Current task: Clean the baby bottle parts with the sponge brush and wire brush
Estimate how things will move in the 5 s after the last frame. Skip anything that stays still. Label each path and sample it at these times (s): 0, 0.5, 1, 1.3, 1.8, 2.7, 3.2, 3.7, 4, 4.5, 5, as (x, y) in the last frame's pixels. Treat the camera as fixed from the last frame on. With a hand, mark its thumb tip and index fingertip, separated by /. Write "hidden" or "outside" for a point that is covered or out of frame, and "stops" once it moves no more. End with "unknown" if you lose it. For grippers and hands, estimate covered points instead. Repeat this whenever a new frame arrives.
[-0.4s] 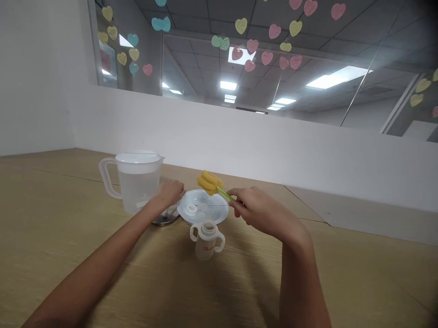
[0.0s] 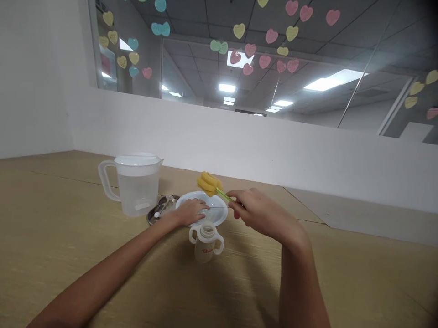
yellow sponge brush with green handle: (215, 188) (216, 188) (222, 188) (217, 186) (215, 184) (208, 179) (235, 165) (230, 168) (229, 169) (229, 170) (225, 171)
clear bottle cap: hidden (205, 213) (200, 182) (201, 176) (206, 175) (197, 172) (175, 186) (174, 201) (174, 209) stops
left hand: (205, 216)/(210, 210) (206, 213)/(210, 210) (202, 180)/(204, 178) (203, 173)/(206, 172) (207, 187)/(206, 167) (199, 178)/(194, 162) (175, 191)/(175, 177) unknown
right hand: (233, 204)/(237, 216) (236, 203)/(240, 214) (241, 202)/(244, 213) (235, 200)/(240, 211) (236, 197)/(236, 211) (229, 188)/(220, 190) (256, 181)/(244, 175) (253, 183)/(242, 177) (251, 184)/(241, 180) (252, 185)/(241, 185) (249, 186)/(238, 183)

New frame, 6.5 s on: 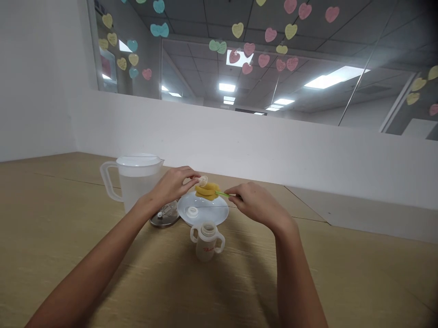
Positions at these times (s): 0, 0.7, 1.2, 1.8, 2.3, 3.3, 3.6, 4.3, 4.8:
yellow sponge brush with green handle: (214, 191) (213, 187) (214, 188) (214, 186) (219, 185) (218, 184) (220, 182) (231, 174) (225, 177)
white bottle collar ring: (192, 212) (192, 212) (192, 212) (193, 211) (197, 198) (204, 183) (190, 173) (171, 199) (166, 216)
clear silicone nipple: (203, 180) (166, 212) (166, 215) (166, 215) (166, 215) (166, 215) (166, 215) (166, 215) hidden
left hand: (199, 179)/(201, 179) (167, 214)/(167, 213) (172, 204)/(174, 201) (197, 211)/(194, 211) (197, 203)/(196, 198) (206, 188)/(204, 177) (195, 176)/(191, 169) (170, 204)/(177, 190) (172, 218)/(173, 203)
right hand: (234, 196)/(232, 207) (237, 194)/(225, 194) (238, 195)/(225, 195) (238, 194)/(229, 200) (241, 192)/(232, 196) (238, 190)/(231, 195) (240, 188)/(234, 194) (251, 184)/(243, 181) (245, 188)/(237, 184)

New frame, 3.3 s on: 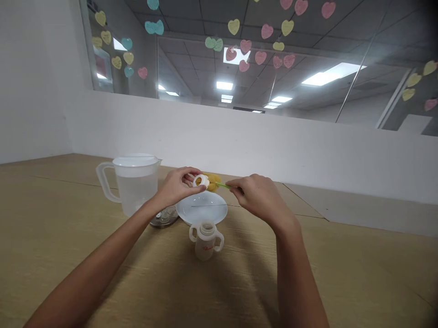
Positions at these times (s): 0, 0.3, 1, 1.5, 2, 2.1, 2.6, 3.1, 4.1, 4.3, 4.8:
yellow sponge brush with green handle: (216, 183) (218, 180) (229, 172) (223, 176) (221, 178) (221, 178) (221, 179) (221, 180) (216, 202) (217, 202) (230, 160)
baby bottle with two handles: (205, 241) (205, 241) (205, 241) (205, 241) (205, 241) (205, 241) (205, 241) (205, 241) (204, 242) (204, 242) (197, 188)
white bottle collar ring: (201, 182) (187, 173) (169, 199) (164, 216) stops
left hand: (204, 187)/(202, 176) (193, 175)/(188, 168) (169, 204)/(175, 190) (171, 218)/(172, 203) (172, 221)/(172, 207) (173, 220)/(170, 209) (166, 216)/(172, 208) (166, 216)/(173, 206) (202, 246)/(210, 223) (204, 251)/(207, 233) (201, 202)/(202, 183)
right hand: (236, 188)/(229, 194) (238, 186)/(232, 193) (249, 183)/(241, 179) (243, 186)/(235, 182) (242, 187)/(233, 183) (242, 187)/(232, 183) (241, 187)/(232, 185) (241, 188)/(232, 186) (230, 204)/(228, 205) (232, 203)/(228, 204) (252, 180)/(243, 175)

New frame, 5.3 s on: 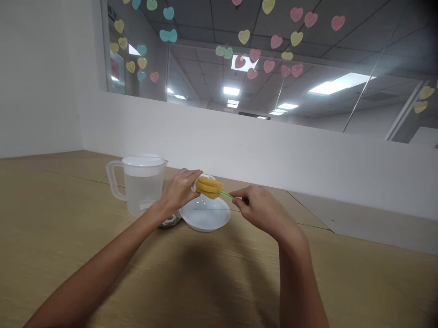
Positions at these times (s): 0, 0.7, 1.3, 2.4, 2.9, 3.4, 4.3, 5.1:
yellow sponge brush with green handle: (216, 190) (211, 191) (207, 185) (202, 184) stops
baby bottle with two handles: (199, 183) (207, 189) (195, 183) (193, 177) stops
left hand: (199, 189)/(204, 175) (201, 195)/(209, 182) (194, 188)/(198, 179) (191, 184)/(195, 169) (194, 185)/(196, 174) (194, 185)/(197, 176) (198, 187)/(198, 175) (193, 185)/(196, 174)
right hand: (238, 201)/(232, 211) (219, 196)/(220, 203) (224, 192)/(230, 210) (210, 185)/(225, 211) (214, 189)/(223, 195) (215, 179)/(223, 207) (219, 191)/(207, 191) (226, 187)/(216, 185)

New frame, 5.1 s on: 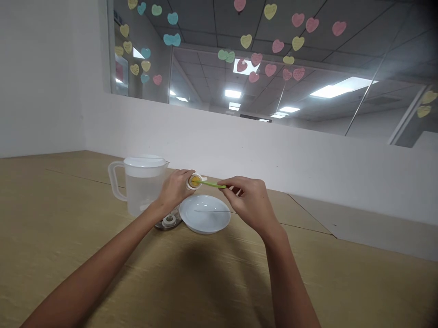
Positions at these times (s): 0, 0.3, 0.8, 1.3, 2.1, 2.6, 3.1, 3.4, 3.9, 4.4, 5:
yellow sponge brush with green handle: (204, 183) (203, 182) (201, 182) (207, 179) (234, 189) (211, 180) (224, 176) (225, 186) (233, 200) (252, 194) (248, 212)
baby bottle with two handles: (193, 181) (193, 181) (193, 182) (189, 184) (198, 190) (200, 187) (209, 217) (216, 241) (213, 259) stops
left hand: (193, 187)/(197, 176) (193, 187)/(197, 175) (191, 188)/(197, 176) (185, 189)/(192, 179) (194, 193)/(204, 183) (203, 196)/(200, 184) unknown
right hand: (227, 189)/(217, 187) (229, 188)/(218, 187) (234, 188)/(223, 187) (260, 183)/(255, 182) (277, 177)/(275, 175) (256, 173)/(252, 172) (288, 169)/(289, 169) (284, 172)/(283, 173) (269, 179)/(265, 178) (260, 187)/(257, 188) (251, 226)/(254, 227)

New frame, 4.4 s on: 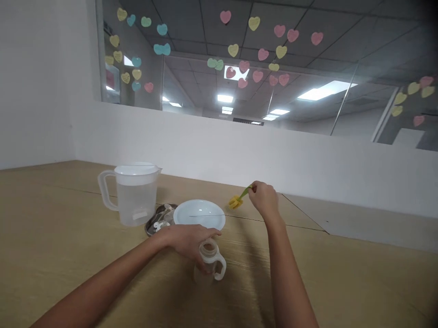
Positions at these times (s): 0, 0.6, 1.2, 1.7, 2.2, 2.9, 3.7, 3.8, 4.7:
yellow sponge brush with green handle: (240, 198) (237, 215) (230, 219) (221, 222) stops
left hand: (207, 276)/(223, 237) (202, 242)/(214, 199) (192, 209)/(199, 186) (171, 209)/(170, 208) (161, 228)/(166, 225) (160, 218)/(164, 219) (164, 222)/(163, 225) unknown
right hand: (252, 189)/(250, 191) (246, 229)/(248, 230) (233, 241)/(237, 243) (248, 219)/(251, 222) (230, 215)/(231, 214) (230, 217)/(231, 215) (227, 218)/(223, 219) (227, 218)/(223, 219) (231, 215)/(226, 216)

